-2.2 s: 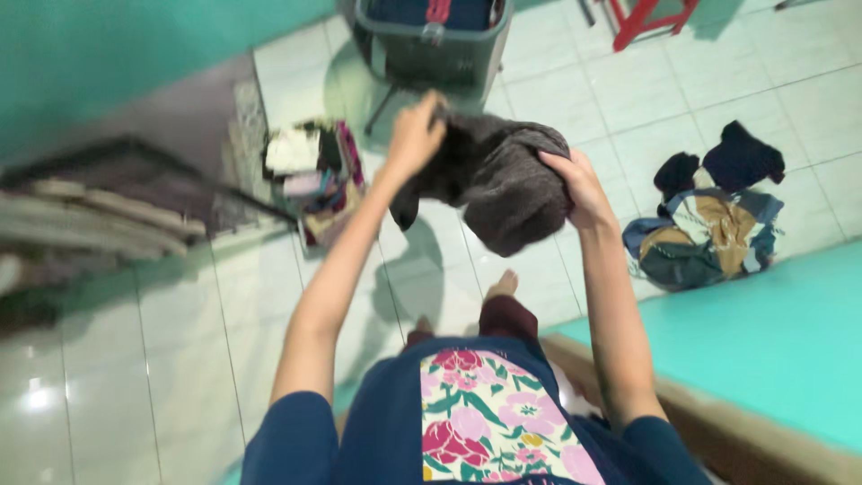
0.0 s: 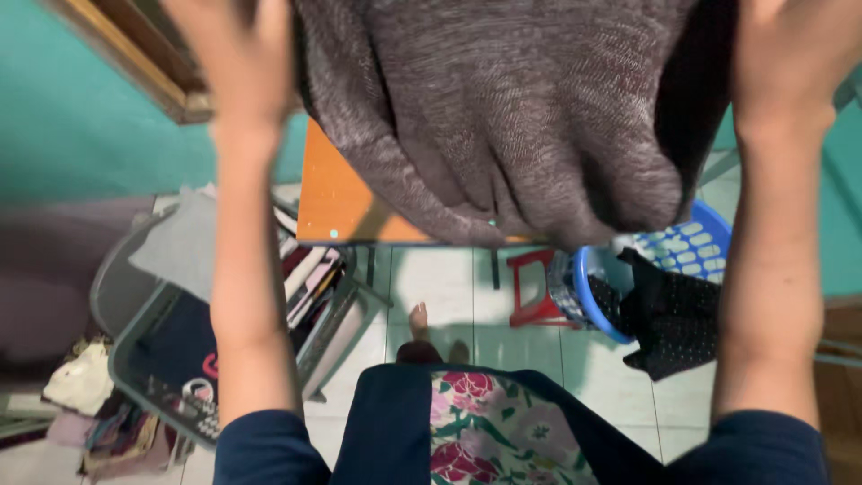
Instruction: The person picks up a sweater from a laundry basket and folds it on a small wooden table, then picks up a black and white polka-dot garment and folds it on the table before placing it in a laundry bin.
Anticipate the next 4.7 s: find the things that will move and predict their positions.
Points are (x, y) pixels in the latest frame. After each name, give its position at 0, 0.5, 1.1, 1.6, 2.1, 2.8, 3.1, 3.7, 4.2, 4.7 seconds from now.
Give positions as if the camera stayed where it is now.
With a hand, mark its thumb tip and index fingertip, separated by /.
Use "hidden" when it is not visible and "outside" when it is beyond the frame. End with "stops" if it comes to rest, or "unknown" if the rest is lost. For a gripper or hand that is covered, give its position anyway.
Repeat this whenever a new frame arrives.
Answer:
gray-brown knit sweater: (505, 115) (556, 40) (384, 113) (393, 154) (400, 146) (428, 156) (423, 157) (430, 129) (448, 99) (432, 165)
right hand: (763, 9)/(779, 11) outside (373, 37)/(361, 14) (472, 195)/(483, 176) (531, 183)/(538, 173) (569, 206)/(577, 199) (554, 230)/(551, 211) (522, 155)/(521, 150) (579, 101)/(582, 86) (569, 183)/(569, 175)

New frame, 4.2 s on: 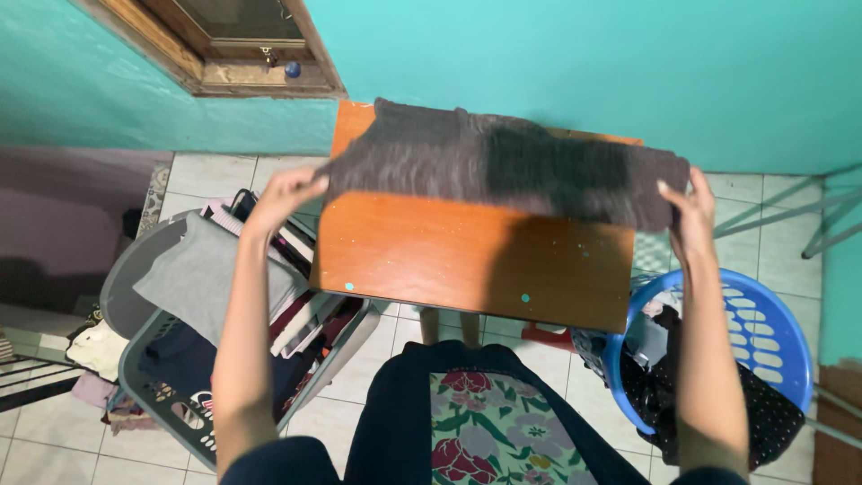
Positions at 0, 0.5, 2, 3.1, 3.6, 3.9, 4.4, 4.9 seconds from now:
gray-brown knit sweater: (498, 168) (467, 222) (480, 230) (479, 227) (476, 227) (465, 256) (457, 248) (469, 258)
left hand: (324, 186)/(328, 190) (366, 289)/(350, 287) (360, 279)/(345, 281) (394, 139)/(379, 139) (367, 155)/(363, 150) (356, 253)/(354, 242) (374, 254)/(361, 244) (369, 253)/(368, 244)
right hand: (662, 190)/(670, 168) (623, 263)/(625, 253) (683, 236)/(677, 246) (597, 189)/(602, 163) (626, 201)/(624, 197) (618, 279)/(606, 271) (417, 129)/(438, 110) (530, 203)/(550, 162)

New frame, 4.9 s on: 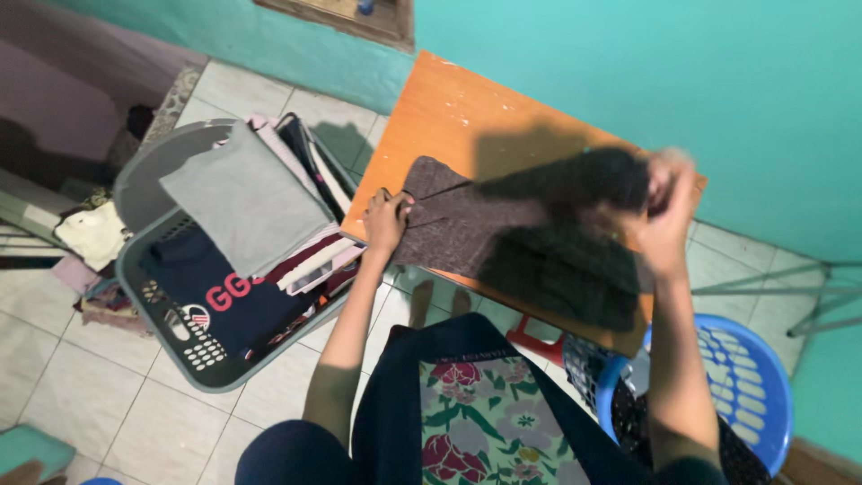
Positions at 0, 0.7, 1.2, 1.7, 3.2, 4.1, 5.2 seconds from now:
left hand: (408, 211)/(409, 201) (525, 248)/(517, 256) (519, 248)/(506, 238) (510, 254)/(505, 256) (516, 265)/(512, 261) (485, 252)/(485, 246) (489, 241)/(495, 231)
right hand: (610, 203)/(649, 167) (546, 267)/(561, 264) (547, 257)/(546, 253) (540, 252)/(541, 269) (548, 271)/(535, 263) (547, 283)/(542, 287) (576, 286)/(583, 288)

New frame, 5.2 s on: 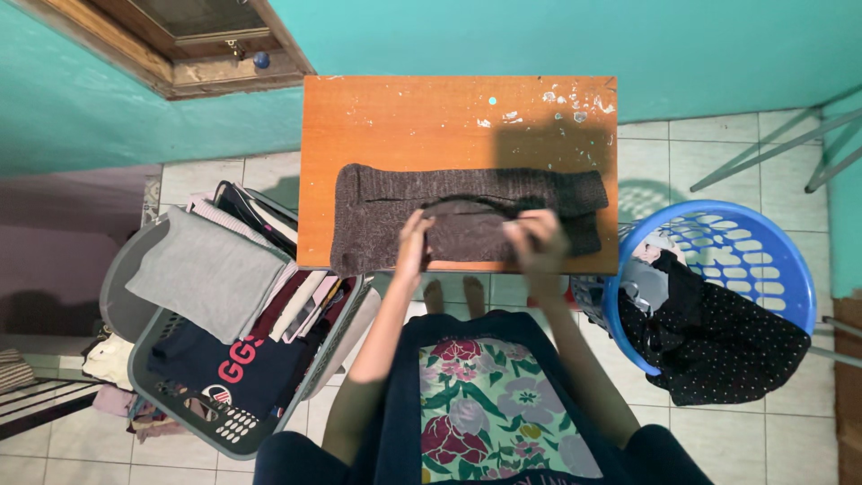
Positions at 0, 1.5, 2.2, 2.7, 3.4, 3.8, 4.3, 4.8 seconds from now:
gray-brown knit sweater: (465, 216) (475, 207) (487, 219) (481, 216) (469, 219) (471, 212) (414, 221) (415, 223)
left hand: (431, 220)/(435, 210) (367, 183)/(368, 179) (361, 185)/(359, 179) (369, 187)/(364, 170) (351, 198)/(338, 172) (368, 217)/(384, 212) (382, 226)/(374, 213) (356, 193)/(345, 192)
right hand: (510, 228)/(518, 227) (687, 114)/(700, 107) (746, 213)/(754, 209) (602, 196)/(607, 172) (561, 222)/(590, 225) (553, 183)/(580, 154) (434, 221)/(433, 187) (441, 202)/(440, 175)

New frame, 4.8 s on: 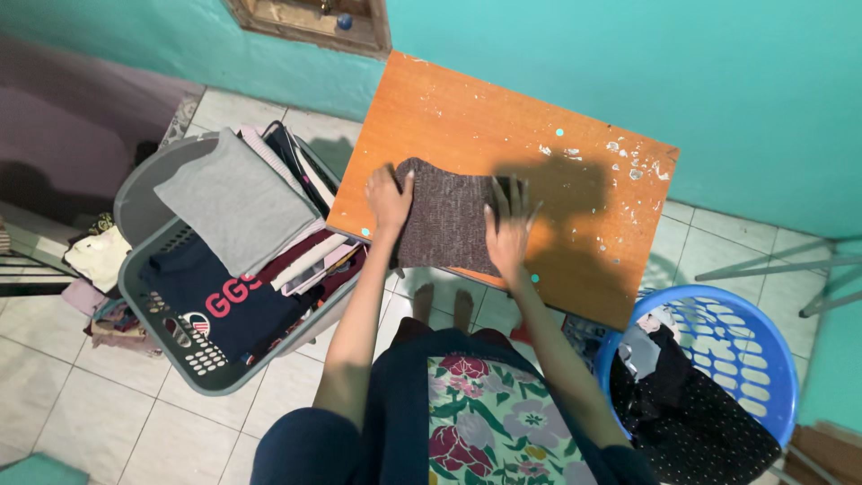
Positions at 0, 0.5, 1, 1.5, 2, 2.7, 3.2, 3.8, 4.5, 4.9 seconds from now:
gray-brown knit sweater: (451, 220) (459, 216) (358, 253) (281, 252) (252, 201) (244, 188) stops
black and white polka-dot garment: (700, 418) (700, 418) (700, 418) (700, 418) (700, 418) (700, 418) (700, 418) (700, 418) outside (747, 446)
left hand: (405, 173)/(394, 168) (413, 214)/(412, 212) (290, 297)/(336, 264) (200, 288)/(246, 261) (231, 243)/(216, 233) (248, 207)/(225, 182) (318, 217)/(302, 180) (609, 360)/(630, 355) (723, 432)/(768, 445) (694, 403)/(724, 405)
right hand: (486, 208)/(495, 182) (499, 218)/(498, 215) (384, 352)/(383, 328) (295, 255)/(308, 214) (287, 205)/(284, 168) (238, 203)/(225, 181) (335, 221)/(346, 186) (623, 394)/(658, 396) (737, 469)/(749, 462) (691, 471)/(715, 456)

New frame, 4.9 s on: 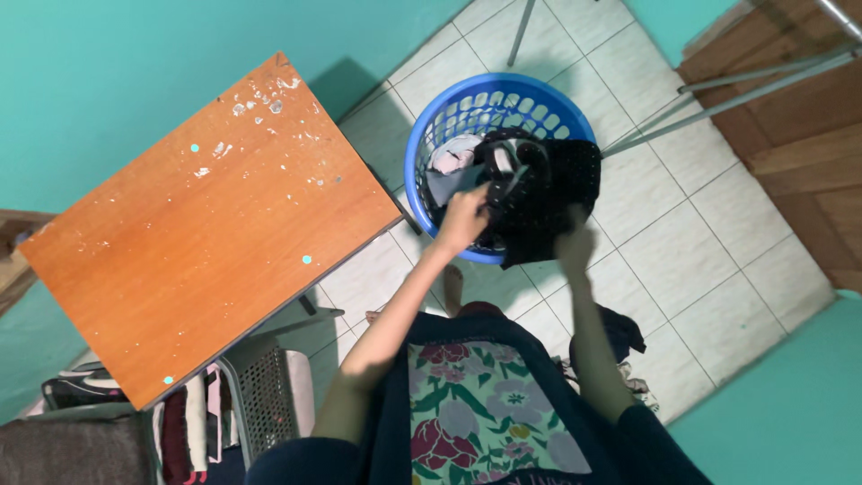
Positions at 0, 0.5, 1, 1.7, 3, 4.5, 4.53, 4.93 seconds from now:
black and white polka-dot garment: (536, 191) (513, 187) (504, 158) (241, 182) (224, 248) outside outside outside
left hand: (483, 205)/(495, 184) (509, 211)/(493, 160) (475, 183)/(468, 156) (179, 273)/(154, 267) (194, 307)/(152, 289) outside outside outside
right hand: (565, 230)/(568, 201) (531, 205)/(536, 182) (547, 167)/(563, 152) (285, 219)/(257, 168) (269, 219)/(243, 207) outside outside outside

